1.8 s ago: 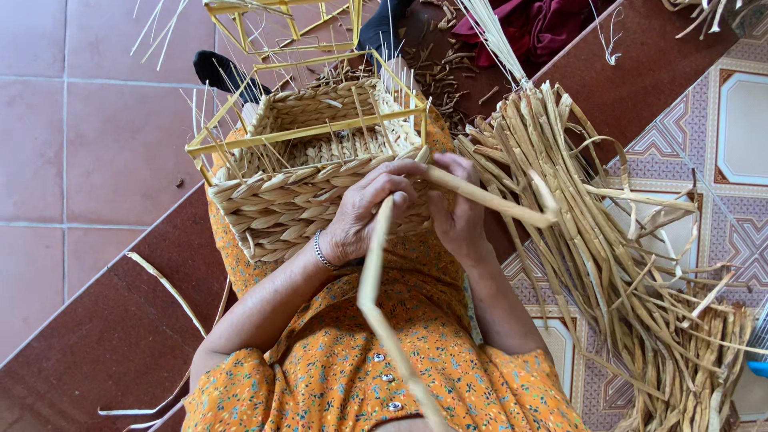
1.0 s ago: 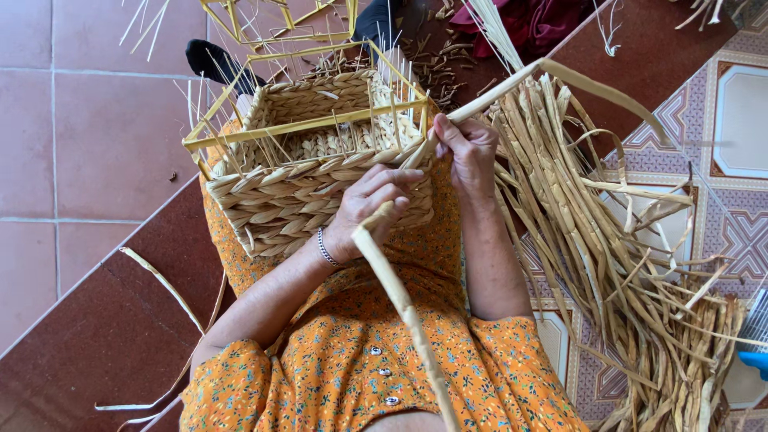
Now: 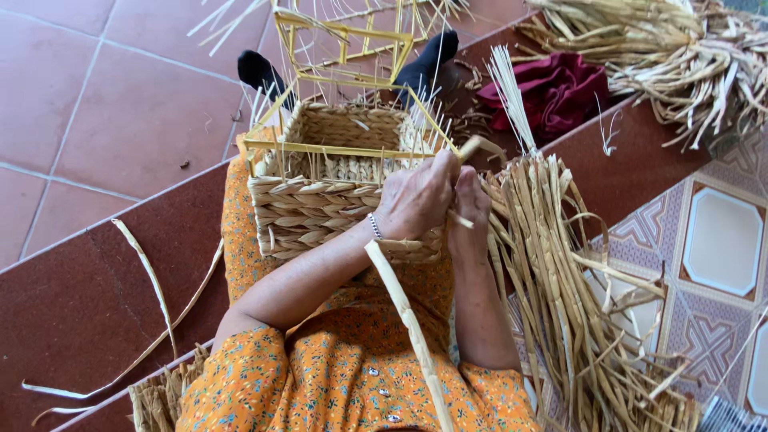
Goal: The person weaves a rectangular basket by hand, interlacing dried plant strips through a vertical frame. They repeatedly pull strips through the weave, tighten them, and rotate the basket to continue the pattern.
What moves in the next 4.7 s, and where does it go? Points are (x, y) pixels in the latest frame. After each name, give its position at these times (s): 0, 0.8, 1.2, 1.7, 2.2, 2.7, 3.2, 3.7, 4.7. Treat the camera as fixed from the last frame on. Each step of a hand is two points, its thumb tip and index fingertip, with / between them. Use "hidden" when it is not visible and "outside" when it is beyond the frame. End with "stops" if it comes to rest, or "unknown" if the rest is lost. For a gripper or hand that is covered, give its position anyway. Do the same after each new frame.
rectangular woven basket with yellow frame: (348, 174) (348, 186) (353, 178) (365, 169) (352, 160) (275, 150) (252, 167) (275, 151) (297, 173)
dried plant strip with bent tip: (478, 144) (463, 162) (433, 204) (364, 230) (297, 200) (185, 149) (88, 173) (96, 139) (133, 209)
long dried plant strip: (402, 306) (353, 307) (350, 332) (340, 312) (318, 277) (158, 318) (38, 355) (49, 296) (117, 239)
left hand: (454, 169)/(447, 166) (422, 203)/(427, 194) (415, 245)/(414, 234) (337, 242)/(337, 235) (250, 198)/(250, 192) (207, 217)/(149, 202) (204, 237)/(141, 203) (189, 229)/(136, 185) (213, 241)/(176, 202)
right hand: (468, 175)/(442, 184) (435, 225)/(442, 223) (461, 238)/(462, 231) (446, 225)/(460, 192) (429, 206)/(453, 177) (314, 235)/(333, 159) (390, 159)/(408, 145) (403, 168)/(413, 143) (436, 214)/(453, 176)

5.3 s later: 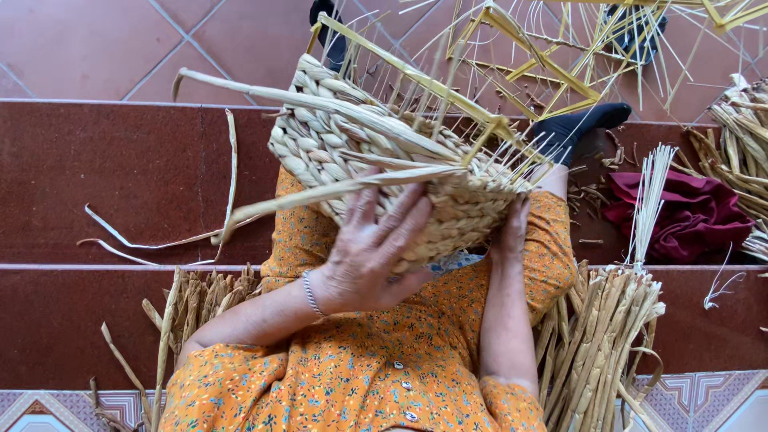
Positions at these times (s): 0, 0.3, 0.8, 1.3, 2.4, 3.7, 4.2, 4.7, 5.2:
rectangular woven basket with yellow frame: (402, 156) (435, 155) (485, 196) (505, 193) (502, 187) (506, 184) (498, 184) (508, 186) (499, 183)
dried plant strip with bent tip: (318, 103) (377, 137) (413, 198) (439, 214) (398, 202) (406, 196) (425, 177) (442, 160) (387, 178)
long dried plant strip: (312, 196) (399, 236) (414, 301) (424, 304) (464, 275) (429, 188) (381, 140) (416, 227) (450, 246)
left hand: (424, 271)/(424, 202) (482, 302)/(510, 252) (396, 208)/(367, 159) (429, 221)/(424, 166) (567, 225)/(576, 210) (481, 239)/(501, 224) (524, 219)/(552, 186) (521, 268)/(534, 262) (456, 219)/(470, 211)
right hand: (521, 193)/(521, 186) (577, 233)/(571, 204) (534, 269)/(577, 234) (554, 263)/(589, 238) (585, 240)/(599, 229) (566, 223)/(580, 214) (572, 236)/(573, 229) (556, 223)/(566, 216) (558, 211)/(565, 224)

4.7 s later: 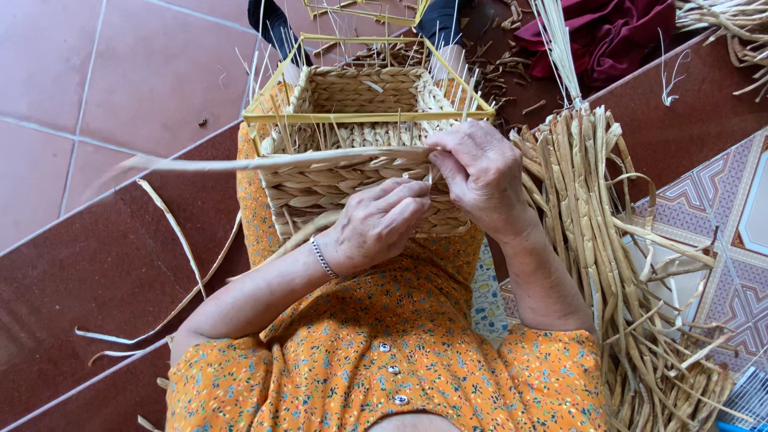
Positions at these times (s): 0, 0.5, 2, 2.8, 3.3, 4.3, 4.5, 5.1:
rectangular woven basket with yellow frame: (364, 146) (364, 144) (362, 145) (358, 148) (355, 143) (363, 141) (364, 139) (363, 130)
dried plant strip with bent tip: (288, 160) (260, 201) (260, 248) (380, 193) (364, 202) (363, 241) (392, 256) (390, 251)
long dried plant strip: (300, 236) (354, 228) (273, 215) (256, 221) (230, 227) (222, 273) (262, 261) (284, 251)
left hand: (421, 213)/(424, 204) (352, 198)/(357, 184) (395, 205)/(398, 194) (343, 213)/(368, 176) (346, 215)/(339, 185) (354, 238)/(354, 213) (376, 223)/(381, 203) (360, 222)/(378, 193)
right hand: (431, 153)/(432, 142) (430, 139)/(443, 146) (408, 153)/(413, 143) (397, 162)/(404, 160) (402, 150)/(419, 150) (398, 190)/(394, 173) (386, 191)/(399, 169) (396, 187)/(394, 159)

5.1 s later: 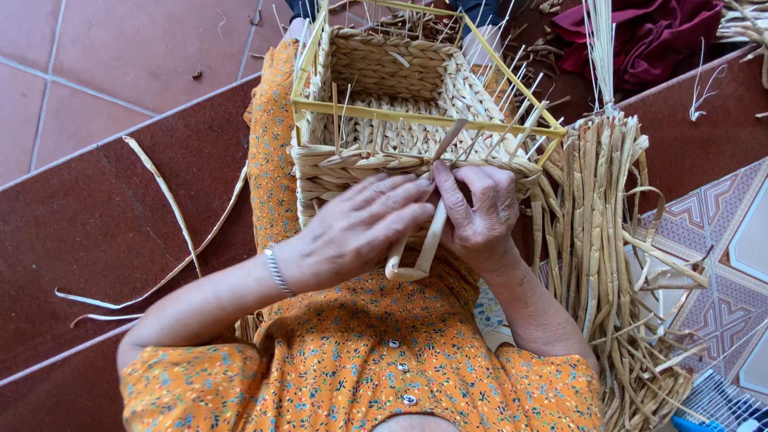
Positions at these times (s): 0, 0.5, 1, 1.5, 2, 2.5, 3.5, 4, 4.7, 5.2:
rectangular woven basket with yellow frame: (408, 126) (409, 139) (410, 135) (402, 130) (402, 132) (403, 135) (399, 141) (404, 134) (405, 130) (410, 131)
dried plant strip with bent tip: (422, 262) (402, 264) (408, 270) (429, 201) (367, 110) (394, 140) (345, 137) (354, 141) (318, 137) (307, 149)
long dried plant strip: (307, 249) (325, 241) (333, 239) (325, 229) (330, 230) (323, 230) (298, 248) (290, 247) (287, 259) (295, 243)
left hand: (394, 228)/(420, 201) (397, 95)/(409, 100) (424, 173)/(437, 174) (393, 112)/(378, 75) (367, 66)/(357, 43) (380, 124)/(383, 128) (368, 75)/(359, 100) (345, 149)/(342, 130) (349, 174)/(347, 158) (389, 150)/(399, 118)
right hand: (432, 190)/(438, 162) (426, 199)/(438, 168) (429, 201)/(438, 173) (438, 207)/(464, 201) (443, 194)/(469, 182) (510, 177)/(518, 171) (417, 166)/(415, 145) (406, 147)/(399, 131) (401, 142)/(394, 134) (411, 141)/(400, 131)

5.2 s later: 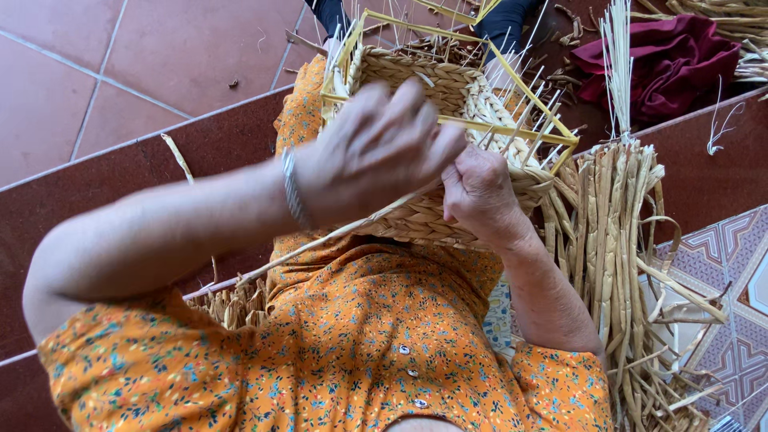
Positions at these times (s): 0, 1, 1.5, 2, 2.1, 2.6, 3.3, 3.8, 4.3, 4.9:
rectangular woven basket with yellow frame: (438, 146) (422, 147) (427, 144) (430, 138) (427, 138) (428, 137) (425, 139) (419, 138) (419, 142) (410, 144)
dried plant strip with bent tip: (338, 155) (314, 177) (203, 223) (337, 272) (310, 267) (351, 224) (261, 170) (257, 139) (327, 158) (253, 178)
long dried plant strip: (318, 244) (321, 234) (304, 227) (268, 78) (275, 128) (278, 178) (232, 237) (297, 211) (361, 184) (357, 129)
left hand: (419, 162)/(433, 132) (297, 187)/(289, 189) (397, 154)/(405, 125) (416, 203)/(424, 184) (407, 192)/(415, 169) (357, 191)/(362, 176) (409, 153)/(399, 134) (377, 173)/(378, 147) (344, 184)/(324, 155) (350, 155)/(344, 149)
right hand: (438, 156)/(428, 146) (433, 163)/(425, 144) (437, 162)/(433, 149) (432, 150)/(431, 141) (431, 155)/(428, 143) (429, 138)/(439, 143) (419, 151)/(418, 142) (404, 153)/(398, 140) (394, 133)/(406, 126) (384, 148)/(382, 137)

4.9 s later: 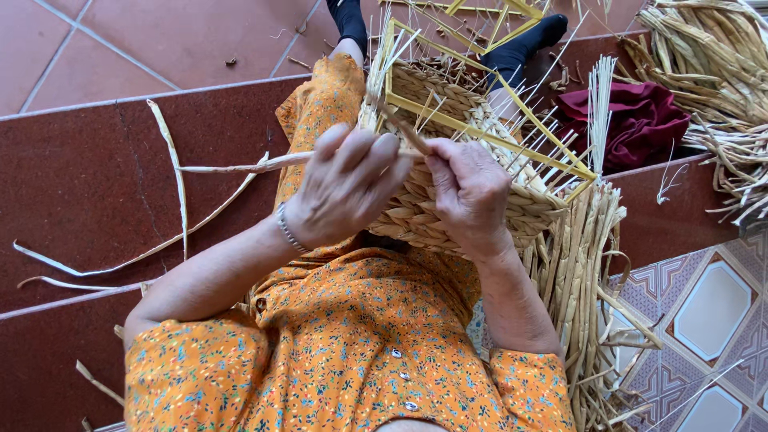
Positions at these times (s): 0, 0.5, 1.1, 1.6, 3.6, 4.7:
rectangular woven basket with yellow frame: (458, 156) (465, 149) (440, 148) (475, 136) (457, 143) (457, 135)
dried plant strip with bent tip: (294, 158) (258, 216) (361, 173) (399, 200) (368, 214) (369, 242)
long dried plant strip: (406, 130) (373, 112) (275, 132) (297, 163) (339, 143) hidden
pale dried plant strip: hidden hidden hidden hidden (216, 211) (239, 187)
left hand: (396, 155)/(394, 148) (411, 176)/(417, 161) (381, 127)/(361, 120) (398, 143)/(381, 144) (158, 118)/(134, 105) (389, 220)/(395, 183)
right hand: (428, 154)/(429, 143) (427, 145)/(432, 136) (549, 190)/(578, 180) (566, 169)/(589, 144) (418, 156)/(428, 147) (415, 143)/(414, 137)

